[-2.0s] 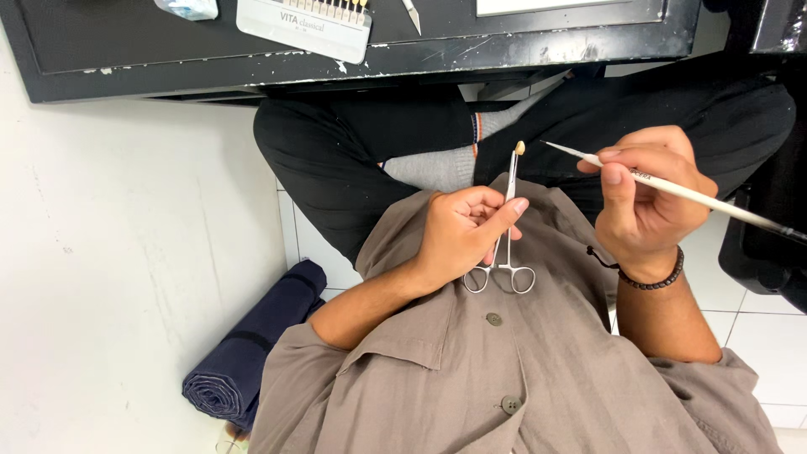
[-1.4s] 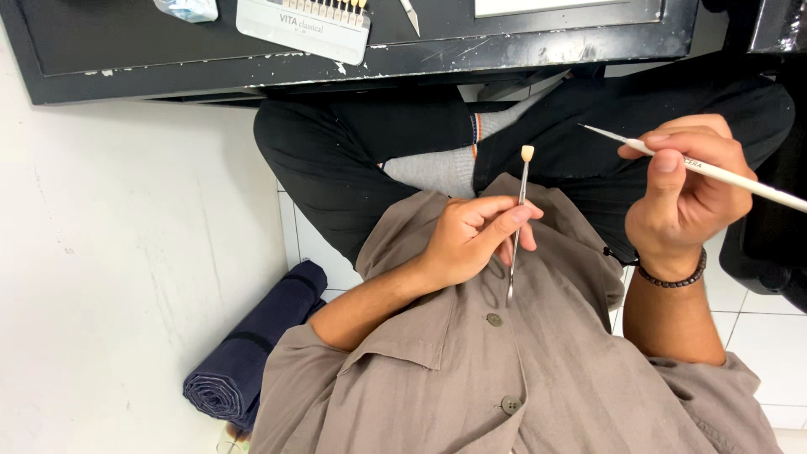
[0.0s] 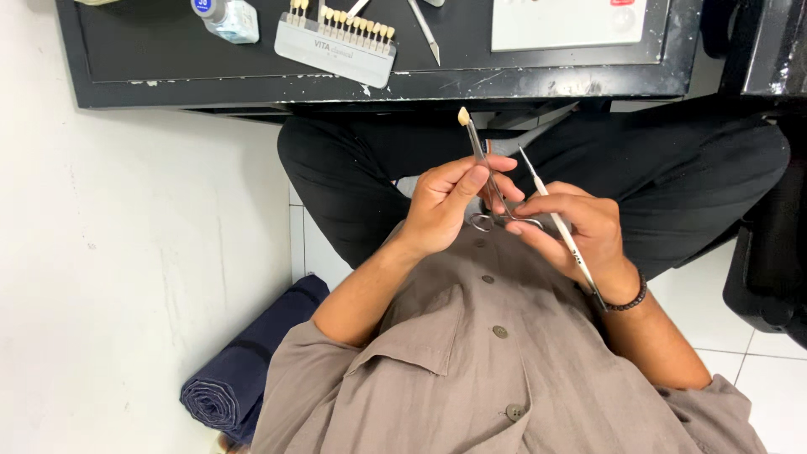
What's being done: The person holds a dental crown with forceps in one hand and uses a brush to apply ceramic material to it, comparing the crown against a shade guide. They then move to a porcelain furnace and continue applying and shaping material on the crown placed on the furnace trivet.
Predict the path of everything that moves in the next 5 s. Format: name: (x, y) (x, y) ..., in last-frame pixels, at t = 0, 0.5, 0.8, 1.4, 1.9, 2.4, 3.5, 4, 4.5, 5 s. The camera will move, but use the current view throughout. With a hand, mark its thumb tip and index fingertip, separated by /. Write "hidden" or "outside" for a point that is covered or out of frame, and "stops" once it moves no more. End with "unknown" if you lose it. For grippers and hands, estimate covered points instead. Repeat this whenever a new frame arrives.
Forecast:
metal forceps clamping a dental crown: (489, 177) (501, 162) (502, 163) (497, 165) (466, 191) (456, 196) (422, 193) (386, 201) (401, 185) (520, 166)
white fine-tipped brush: (564, 231) (534, 233) (523, 237) (551, 227) (729, 102) hidden hidden hidden hidden outside
single tooth shade tab: (359, 6) (359, 6) (359, 6) (359, 6) (359, 6) (359, 6) (359, 6) outside outside (573, 115)
left hand: (480, 169)/(510, 165) (499, 146)/(522, 136) (497, 147)/(525, 140) (501, 153)/(514, 136) (468, 177)/(478, 158) (460, 183)/(470, 165) (423, 178)/(428, 161) (386, 188)/(388, 170) (403, 169)/(408, 151) (527, 151)/(535, 131)
right hand: (508, 227)/(522, 207) (504, 210)/(516, 218) (488, 228)/(498, 218) (517, 208)/(516, 202) (711, 91)/(665, 100) (737, 50)/(743, 51) outside unknown

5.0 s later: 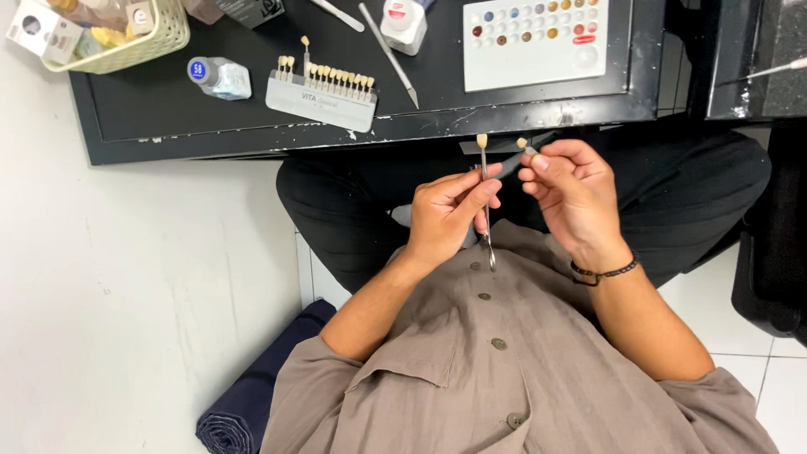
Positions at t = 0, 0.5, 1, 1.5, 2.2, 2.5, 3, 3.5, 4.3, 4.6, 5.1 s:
metal forceps clamping a dental crown: (485, 202) (488, 222) (473, 219) (449, 206) (480, 124) (481, 113) (487, 115) (487, 125) stops
single tooth shade tab: (532, 153) (516, 178) (496, 202) (506, 183) (521, 48) (513, 55) (509, 62) (514, 76) (508, 87) (508, 90) (506, 97)
left hand: (491, 187)/(498, 167) (499, 214)/(501, 188) (483, 209)/(485, 183) (459, 194)/(466, 176) (489, 95)/(497, 78) (492, 93)/(500, 77) (497, 97)/(507, 88) (500, 110)/(506, 106) (498, 108)/(504, 103) (498, 109)/(505, 105) (497, 117)/(501, 111)
right hand: (542, 159)/(546, 152) (529, 184)/(529, 177) (504, 207)/(501, 198) (517, 195)/(509, 190) (518, 67)/(524, 52) (513, 75)/(526, 33) (511, 81)/(518, 49) (512, 94)/(520, 68) (511, 101)/(516, 87) (510, 103)/(517, 90) (510, 110)/(517, 101)

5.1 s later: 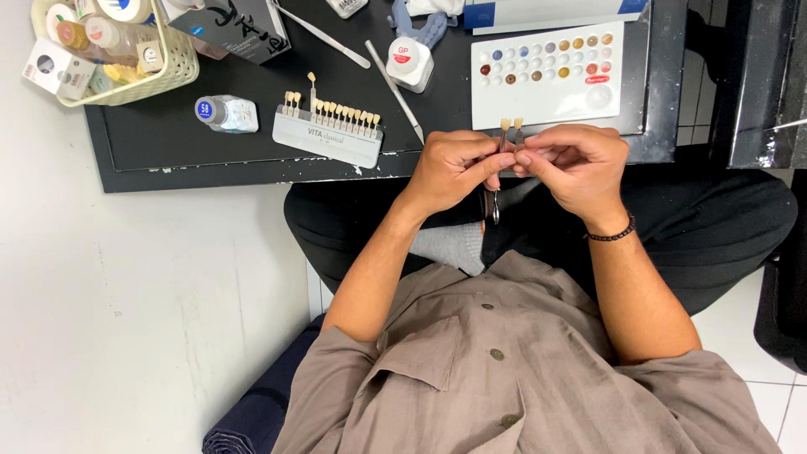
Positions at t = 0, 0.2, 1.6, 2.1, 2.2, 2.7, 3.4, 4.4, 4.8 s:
metal forceps clamping a dental crown: (497, 172) (497, 172) (497, 172) (423, 251) (399, 263) (401, 253) (457, 279) (483, 318) (491, 328)
white fine-tipped brush: (792, 124) (792, 124) (792, 124) hidden hidden hidden outside (700, 347) (653, 404)
single tooth shade tab: (518, 135) (518, 137) (529, 123) (384, 123) (337, 85) stops
left hand: (508, 158)/(513, 151) (509, 159)/(515, 148) (506, 158)/(512, 152) (426, 237)/(433, 232) (399, 246)/(407, 238) (396, 234)/(406, 223) (456, 259)/(466, 249) (480, 294)/(507, 293) (492, 306)/(519, 308)
right hand: (522, 151)/(530, 141) (523, 152)/(532, 142) (526, 141)/(535, 130) (390, 140)/(388, 131) (340, 108)/(336, 102) (492, 157)/(497, 152) outside (618, 303)/(611, 280) (558, 316)/(564, 309)

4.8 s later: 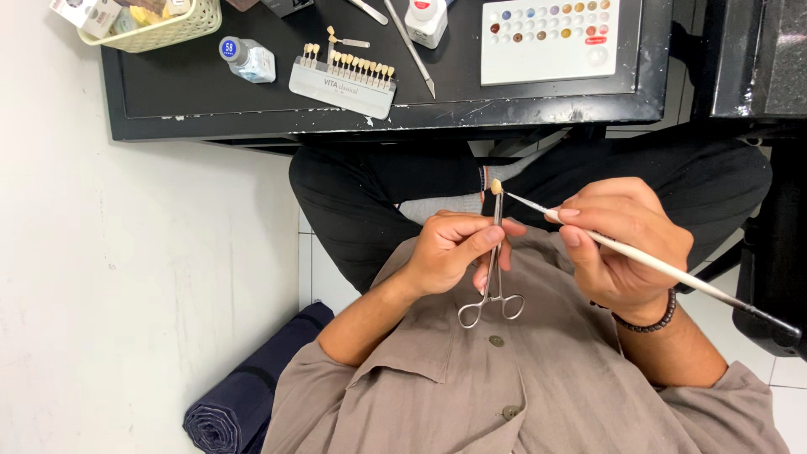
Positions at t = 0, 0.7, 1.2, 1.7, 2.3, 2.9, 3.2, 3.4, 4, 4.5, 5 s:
metal forceps clamping a dental crown: (494, 255) (491, 245) (486, 241) (486, 251) (474, 247) (471, 255) (471, 263) (467, 264) (480, 270) (479, 266) (446, 166)
white fine-tipped brush: (649, 261) (658, 256) (637, 259) (653, 255) (763, 106) (797, 65) outside stops
left hand: (497, 230)/(521, 236) (508, 230)/(507, 218) (506, 224)/(497, 223) (501, 224)/(505, 223) (481, 226)/(500, 222) (471, 229)/(495, 229) (469, 234)/(496, 237) (465, 239)/(490, 237) (489, 246)/(498, 238) (491, 242)/(494, 231) (459, 139)/(461, 136)
right hand: (561, 218)/(567, 211) (580, 213)/(587, 210) (563, 213)/(572, 211) (578, 214)/(585, 211) (719, 94)/(734, 97) (723, 70)/(749, 68) (528, 107)/(563, 114) (517, 99)/(557, 116) (530, 88)/(562, 112) (532, 84)/(561, 109) (504, 125)/(550, 115)

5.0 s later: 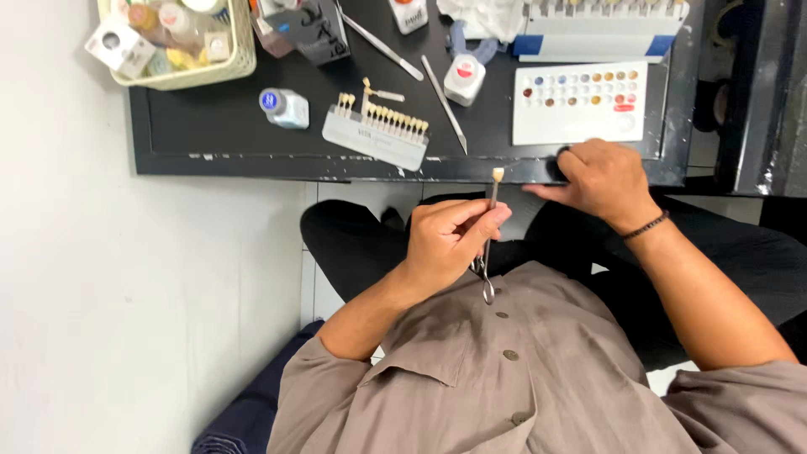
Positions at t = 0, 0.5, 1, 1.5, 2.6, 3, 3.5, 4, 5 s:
metal forceps clamping a dental crown: (488, 237) (482, 181) (483, 290) (491, 328) (681, 309) outside outside outside hidden
left hand: (503, 214)/(503, 208) (499, 163)/(501, 158) (496, 271)/(499, 261) (504, 306)/(508, 294) (728, 266)/(723, 234) outside outside unknown
right hand: (532, 183)/(580, 180) (536, 191)/(584, 197) (534, 188)/(590, 191) (530, 183)/(585, 182) (631, 338)/(644, 293) outside outside outside unknown

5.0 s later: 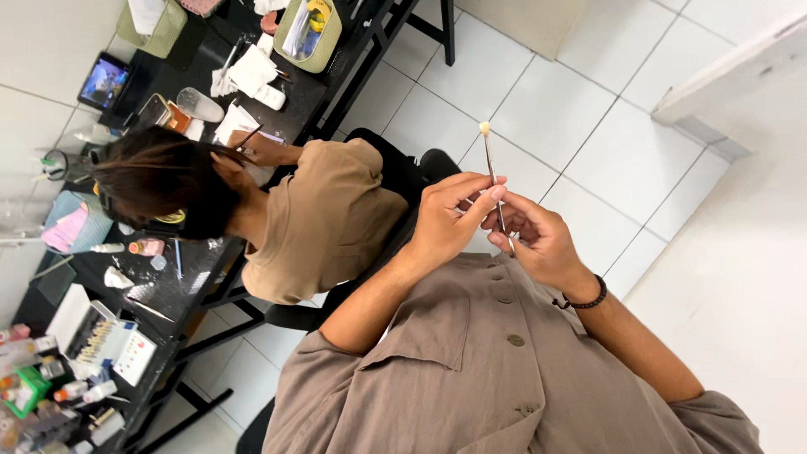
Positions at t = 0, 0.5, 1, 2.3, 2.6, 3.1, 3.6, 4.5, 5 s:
metal forceps clamping a dental crown: (496, 192) (525, 53) outside outside outside outside outside outside outside
left hand: (498, 191)/(503, 177) (528, 37)/(527, 32) outside outside outside outside outside outside outside
right hand: (492, 234)/(493, 188) (537, 102)/(518, 55) outside outside outside outside outside outside outside

